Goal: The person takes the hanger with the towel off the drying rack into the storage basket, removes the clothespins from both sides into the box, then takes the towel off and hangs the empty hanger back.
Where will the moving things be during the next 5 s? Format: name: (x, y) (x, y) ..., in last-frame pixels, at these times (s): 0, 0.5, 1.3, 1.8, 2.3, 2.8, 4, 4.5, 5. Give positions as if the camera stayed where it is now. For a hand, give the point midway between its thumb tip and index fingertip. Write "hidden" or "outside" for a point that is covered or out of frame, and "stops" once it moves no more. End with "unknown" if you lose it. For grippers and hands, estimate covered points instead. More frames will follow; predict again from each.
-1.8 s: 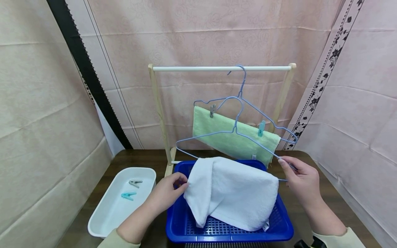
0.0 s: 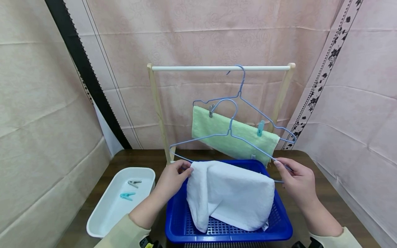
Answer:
left hand: (191, 169) (190, 173) (188, 182) (186, 184) (187, 182) (193, 174) (199, 171) (197, 174) (196, 178)

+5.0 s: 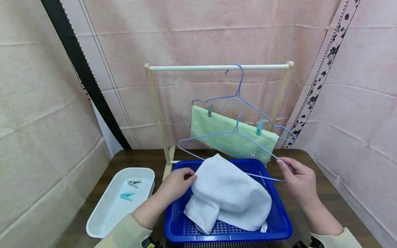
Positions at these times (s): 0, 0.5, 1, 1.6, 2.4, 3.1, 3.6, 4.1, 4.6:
white towel: (228, 196) (226, 206) stops
plain light blue wire hanger: (236, 133) (244, 127) (242, 128) (239, 127) (222, 120) (219, 101) (214, 88) (210, 87) (204, 94)
left hand: (195, 177) (198, 182) (197, 181) (190, 175) (163, 142) (157, 126) (157, 119) stops
right hand: (277, 162) (283, 160) (282, 161) (280, 158) (266, 147) (261, 126) (253, 114) (246, 112) (240, 116)

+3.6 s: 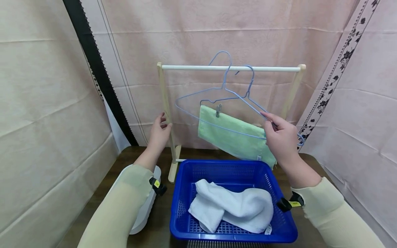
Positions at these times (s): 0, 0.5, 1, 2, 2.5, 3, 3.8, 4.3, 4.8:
plain light blue wire hanger: (223, 89) (220, 88) (213, 94) (209, 97) stops
right hand: (263, 116) (255, 114) (249, 118) (243, 122) (243, 124) (244, 130) (268, 133) (285, 128) (283, 128)

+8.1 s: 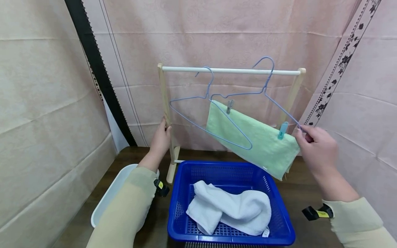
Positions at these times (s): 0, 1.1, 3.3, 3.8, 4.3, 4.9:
blue wire hanger with notched shoulders: (264, 93) (298, 110) hidden hidden (337, 151) (279, 146)
green towel: (251, 138) (281, 162) hidden hidden (300, 198) (263, 195)
gray clothespin: (230, 107) (255, 122) hidden hidden (264, 164) (227, 167)
teal clothespin: (283, 130) (319, 155) hidden hidden (363, 202) (313, 186)
left hand: (167, 120) (167, 129) (159, 143) (156, 146) (153, 151) (155, 158)
right hand: (298, 128) (341, 157) unknown

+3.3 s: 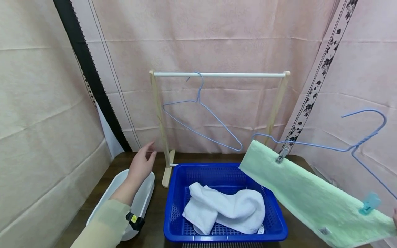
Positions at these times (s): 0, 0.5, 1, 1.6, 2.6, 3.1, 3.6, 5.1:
blue wire hanger with notched shoulders: hidden hidden (320, 147) (267, 144) (237, 133) (232, 133) (227, 133) (225, 135)
green towel: hidden hidden (289, 194) (254, 192) (226, 184) (224, 185) (221, 185) (220, 187)
gray clothespin: hidden hidden (254, 162) (219, 166) (195, 156) (192, 156) (188, 157) (186, 159)
teal clothespin: hidden hidden (346, 193) (299, 181) (267, 165) (262, 165) (258, 164) (256, 166)
left hand: (153, 146) (151, 150) (147, 154) (149, 161) (156, 164) (165, 164) (173, 162) (185, 158)

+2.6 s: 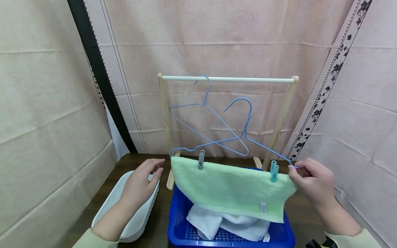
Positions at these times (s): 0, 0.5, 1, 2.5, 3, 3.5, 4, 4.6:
blue wire hanger with notched shoulders: (243, 137) (238, 137) (234, 137) (231, 139) stops
gray clothespin: (201, 159) (197, 159) (194, 160) (192, 162) (192, 163) (191, 163) (190, 164) (189, 166)
teal clothespin: (274, 171) (269, 170) (264, 169) stops
left hand: (162, 165) (171, 166) (179, 165) (191, 160) (191, 161) (191, 163) stops
right hand: (291, 170) (286, 168) (281, 168) stops

